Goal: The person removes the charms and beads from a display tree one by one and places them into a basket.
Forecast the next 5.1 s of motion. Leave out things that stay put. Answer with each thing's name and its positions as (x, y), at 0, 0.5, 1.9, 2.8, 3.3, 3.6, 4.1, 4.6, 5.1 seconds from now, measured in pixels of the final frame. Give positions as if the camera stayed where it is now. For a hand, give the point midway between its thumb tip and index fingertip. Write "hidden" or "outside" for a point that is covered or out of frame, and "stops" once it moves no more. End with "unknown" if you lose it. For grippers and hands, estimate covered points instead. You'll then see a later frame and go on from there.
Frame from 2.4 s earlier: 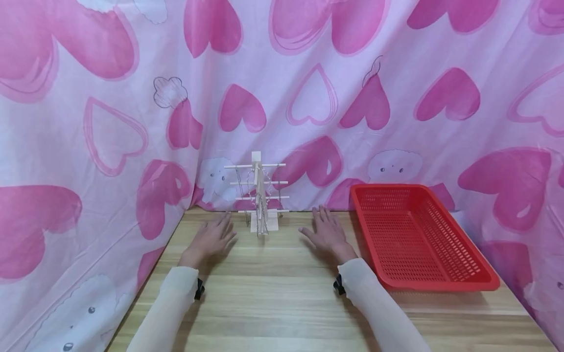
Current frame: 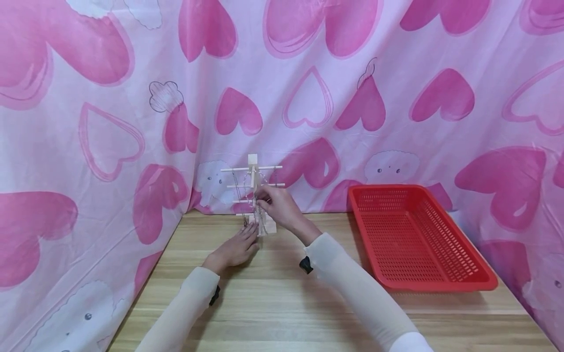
silver chain necklace with bar pendant: (260, 217) (261, 218) (263, 219) (276, 212) (294, 202) (310, 195) (332, 190) (358, 187) (375, 185)
right hand: (255, 200) (256, 200) (263, 199) (276, 190) (298, 176) (312, 168) (340, 160) (369, 155) (388, 154)

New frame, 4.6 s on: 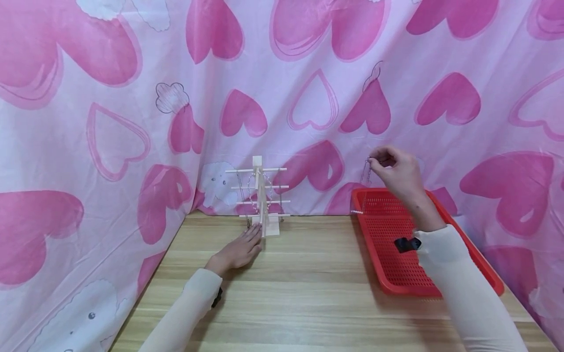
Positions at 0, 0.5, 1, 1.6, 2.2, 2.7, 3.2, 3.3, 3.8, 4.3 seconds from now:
silver chain necklace with bar pendant: (362, 190) (379, 188) (389, 190) (388, 197) (384, 207) (382, 212) (379, 218) stops
right hand: (374, 158) (393, 157) (404, 161) (405, 171) (397, 185) (394, 194) (391, 202) (389, 204) (386, 213) (386, 216)

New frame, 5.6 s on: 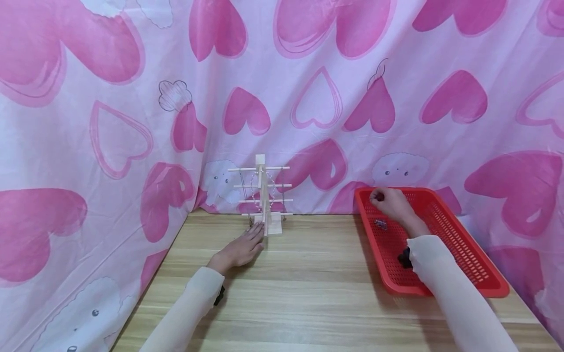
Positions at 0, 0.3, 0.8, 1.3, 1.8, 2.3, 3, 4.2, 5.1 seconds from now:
right hand: (374, 201) (359, 196) (334, 192) (305, 189) (281, 180) (267, 177) stops

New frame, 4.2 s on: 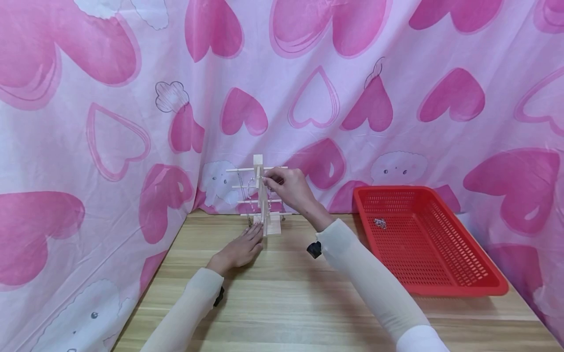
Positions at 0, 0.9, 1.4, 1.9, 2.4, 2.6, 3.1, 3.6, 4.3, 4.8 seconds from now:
white pearl bead loop: (260, 195) (260, 195) (262, 195) (272, 195) (281, 190) (291, 189) (309, 187) (328, 183) (351, 176) (368, 168)
right hand: (264, 180) (264, 180) (267, 178) (277, 176) (292, 172) (300, 171) (320, 168) (339, 165) (365, 154) (382, 145)

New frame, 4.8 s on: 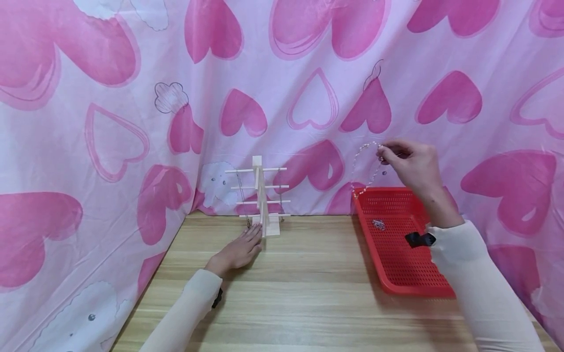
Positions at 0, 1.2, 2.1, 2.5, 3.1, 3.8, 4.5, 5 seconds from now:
white pearl bead loop: (367, 169) (401, 169) (406, 194) (402, 207) (401, 219) (405, 225) (404, 230) (403, 234)
right hand: (381, 147) (422, 145) (424, 176) (418, 190) (416, 204) (422, 217) unknown

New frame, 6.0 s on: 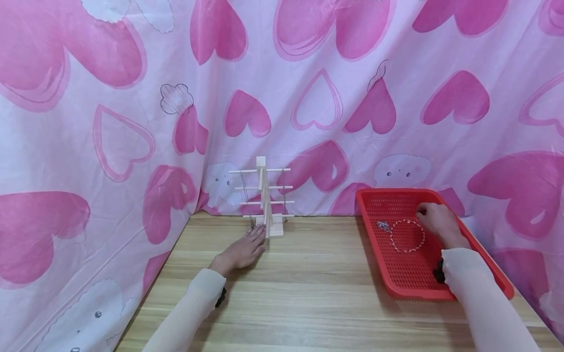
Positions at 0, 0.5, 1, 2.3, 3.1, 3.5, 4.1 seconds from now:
right hand: (420, 216) (393, 198) (352, 187) (287, 180) (280, 180) (282, 178) (287, 175)

